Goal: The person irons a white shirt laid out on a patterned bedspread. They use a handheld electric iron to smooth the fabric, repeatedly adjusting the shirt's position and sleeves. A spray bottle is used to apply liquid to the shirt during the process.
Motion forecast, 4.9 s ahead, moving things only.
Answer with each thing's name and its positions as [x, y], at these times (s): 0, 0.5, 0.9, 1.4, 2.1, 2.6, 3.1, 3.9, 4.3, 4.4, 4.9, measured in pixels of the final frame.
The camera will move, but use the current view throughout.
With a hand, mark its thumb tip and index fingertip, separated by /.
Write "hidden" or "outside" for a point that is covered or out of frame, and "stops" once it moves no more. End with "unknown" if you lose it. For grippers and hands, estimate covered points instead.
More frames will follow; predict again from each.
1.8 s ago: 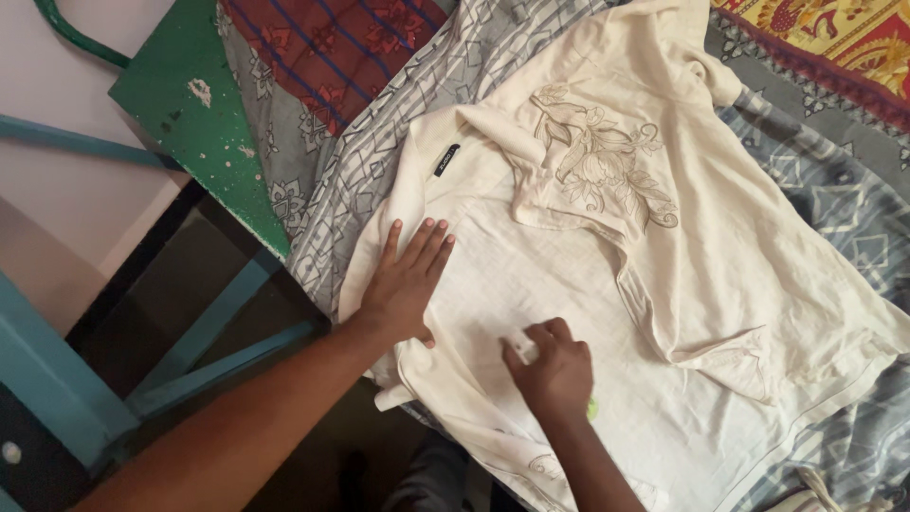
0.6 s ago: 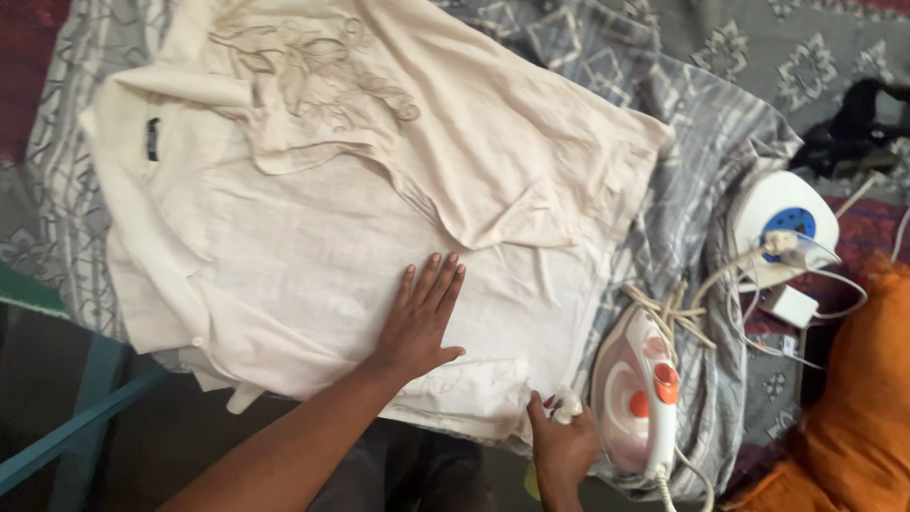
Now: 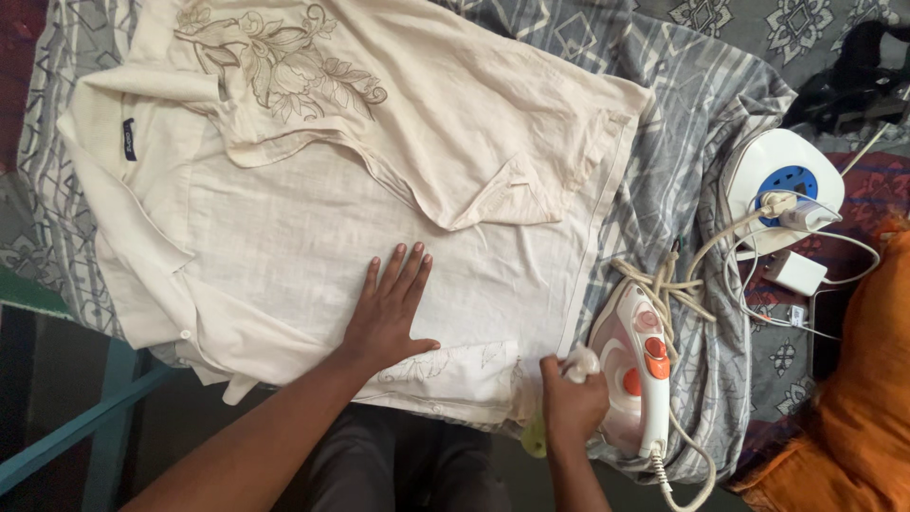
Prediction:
green spray bottle: [549, 412] [535, 387] [533, 377] [495, 372] [363, 324] [350, 304] [445, 318] [522, 371] [547, 196] [554, 144] [560, 105]
left hand: [438, 346]/[427, 257] [431, 358]/[417, 261] [429, 397]/[408, 286] [394, 394]/[354, 298] [218, 325]/[104, 275] [155, 285]/[107, 281] [113, 297]/[34, 281] [372, 321]/[336, 227] [381, 327]/[350, 217] [381, 329]/[352, 220] [393, 315]/[360, 206]
right hand: [547, 356]/[568, 368] [533, 327]/[554, 337] [495, 348]/[535, 337] [447, 374]/[464, 345] [282, 335]/[293, 318] [242, 318]/[269, 293] [373, 314]/[395, 298] [483, 345]/[506, 344] [477, 182]/[530, 120] [515, 163]/[577, 98] [639, 370]/[675, 353]

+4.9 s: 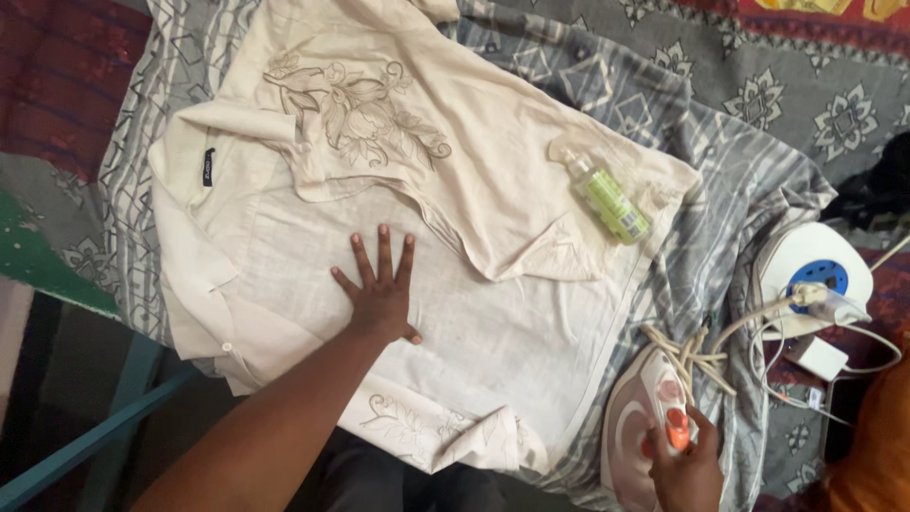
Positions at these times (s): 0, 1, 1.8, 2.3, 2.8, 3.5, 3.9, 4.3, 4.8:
white embroidered shirt: [398, 228] [396, 208] [362, 189] [374, 190] [376, 187] [363, 232] [405, 251] [402, 235] [386, 193]
white and orange electric iron: [651, 427] [403, 311] [255, 248] [367, 300] [316, 293] [474, 409] [542, 410] [510, 413] [402, 377]
left hand: [420, 340]/[407, 236] [148, 193]/[130, 198] [58, 198]/[103, 200] [126, 271]/[140, 284] [117, 276]/[133, 294] [350, 393]/[321, 344] outside/[452, 480] [417, 396]/[373, 389] [287, 391]/[298, 392]
right hand: [648, 430]/[685, 418] [400, 324]/[423, 280] [263, 273]/[262, 225] [377, 320]/[383, 264] [317, 319]/[315, 265] [456, 428]/[469, 371] [537, 420]/[536, 364] [512, 425]/[495, 374] [406, 383]/[405, 334]

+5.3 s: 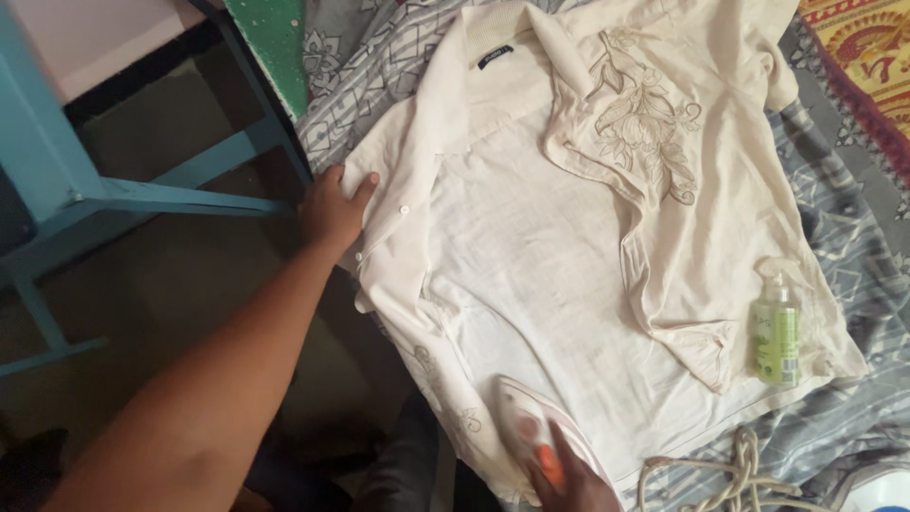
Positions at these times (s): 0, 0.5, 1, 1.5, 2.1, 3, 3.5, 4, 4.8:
white embroidered shirt: [590, 235] [588, 228] [588, 222] [593, 215] [586, 255] [586, 255] [586, 255] [586, 255] [623, 246]
white and orange electric iron: [546, 444] [537, 398] [466, 297] [503, 349] [569, 511] outside outside [598, 467] [584, 473]
left hand: [372, 184]/[344, 175] [348, 130]/[330, 141] [364, 114]/[345, 111] [382, 94]/[363, 71] [489, 417]/[533, 344] [476, 428]/[531, 340] [481, 467]/[537, 377] [566, 371]/[604, 329] [654, 339]/[690, 297]
right hand: [527, 456]/[546, 406] [516, 414]/[539, 361] [438, 303]/[470, 263] [478, 356]/[513, 316] outside/[597, 486] outside outside/[610, 506] [597, 464]/[647, 455] [585, 466]/[632, 471]

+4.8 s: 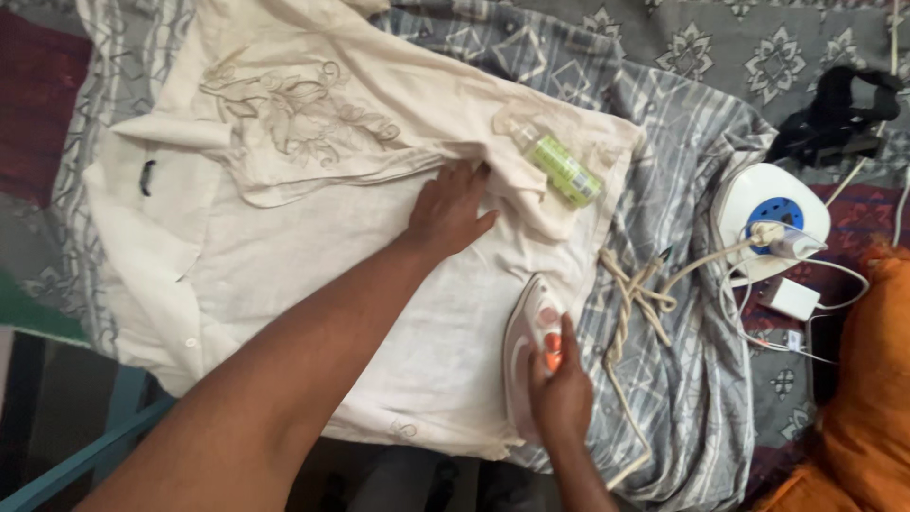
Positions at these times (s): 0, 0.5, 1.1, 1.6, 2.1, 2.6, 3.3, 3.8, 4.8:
white embroidered shirt: [363, 213] [290, 207] [290, 207] [290, 207] [288, 173] [254, 175] [285, 191] [314, 204] [292, 197]
white and orange electric iron: [537, 356] [521, 398] [421, 300] [455, 352] [313, 272] [205, 246] [415, 370] [301, 309] [513, 377]
left hand: [493, 221]/[484, 168] [338, 259]/[315, 197] [298, 242]/[259, 186] [244, 263]/[188, 209] [86, 228]/[66, 237] [26, 220]/[59, 241] [29, 222]/[13, 228] [11, 227]/[11, 245] [153, 228]/[111, 176]
right hand: [532, 351]/[569, 319] [513, 409]/[535, 359] [422, 293]/[458, 255] [461, 375]/[455, 318] [323, 296]/[333, 240] [217, 276]/[211, 216] [419, 392]/[435, 341] [291, 336]/[303, 279] [513, 380]/[554, 362]

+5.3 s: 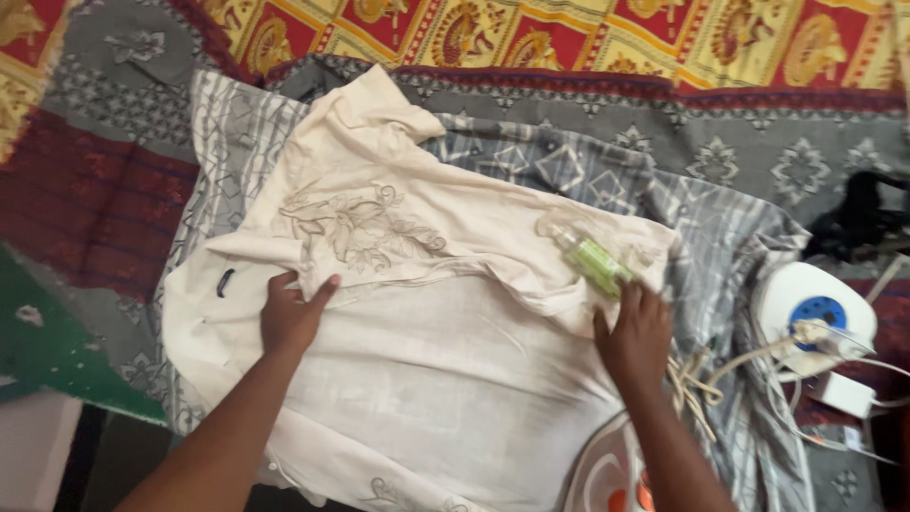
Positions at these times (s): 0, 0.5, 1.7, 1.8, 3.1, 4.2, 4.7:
white embroidered shirt: [419, 306] [440, 290] [444, 321] [438, 317] [427, 305] [407, 300] [431, 304]
green spray bottle: [593, 259] [725, 245] [736, 253] stops
white and orange electric iron: [611, 475] [611, 475] [611, 475] [611, 475] [611, 475] [623, 465] [679, 329]
left hand: [336, 285]/[294, 282] [324, 253]/[330, 263] [257, 278]/[272, 236] [265, 263]/[281, 258] [276, 243]/[271, 236] [535, 327]/[555, 296] [539, 300]/[538, 278]
right hand: [596, 308]/[622, 274] [700, 269]/[738, 270] [626, 377]/[622, 363] [626, 377]/[621, 363] [667, 336]/[658, 335] [633, 460]/[660, 458] [648, 351]/[661, 307]

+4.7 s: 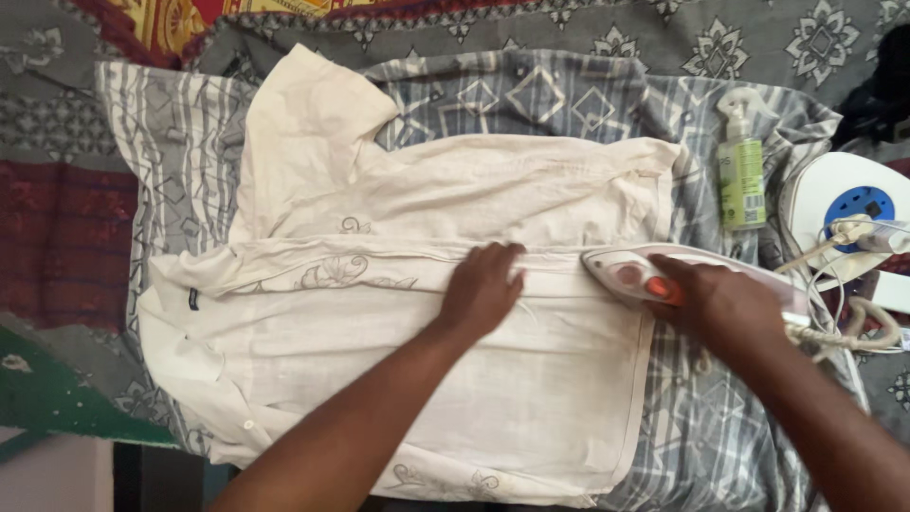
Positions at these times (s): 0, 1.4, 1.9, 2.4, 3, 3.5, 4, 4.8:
white embroidered shirt: [405, 299] [389, 295] [383, 307] [383, 327] [404, 331] [395, 326] [387, 323] [398, 314]
white and orange electric iron: [675, 284] [614, 280] [615, 286] [613, 310] [609, 334] [662, 328] [619, 301] [558, 287]
left hand: [521, 274]/[517, 250] [445, 261]/[430, 256] [437, 272]/[430, 259] [432, 282]/[424, 275] [417, 272]/[408, 274] [394, 265]/[397, 259] [395, 266]/[384, 260] [332, 277]/[323, 268]
right hand: [646, 310]/[655, 259] [596, 299]/[614, 246] [596, 299]/[614, 251] [592, 319]/[601, 268] [586, 334]/[604, 286] [641, 326]/[674, 272] [607, 319]/[613, 266] [540, 304]/[556, 260]

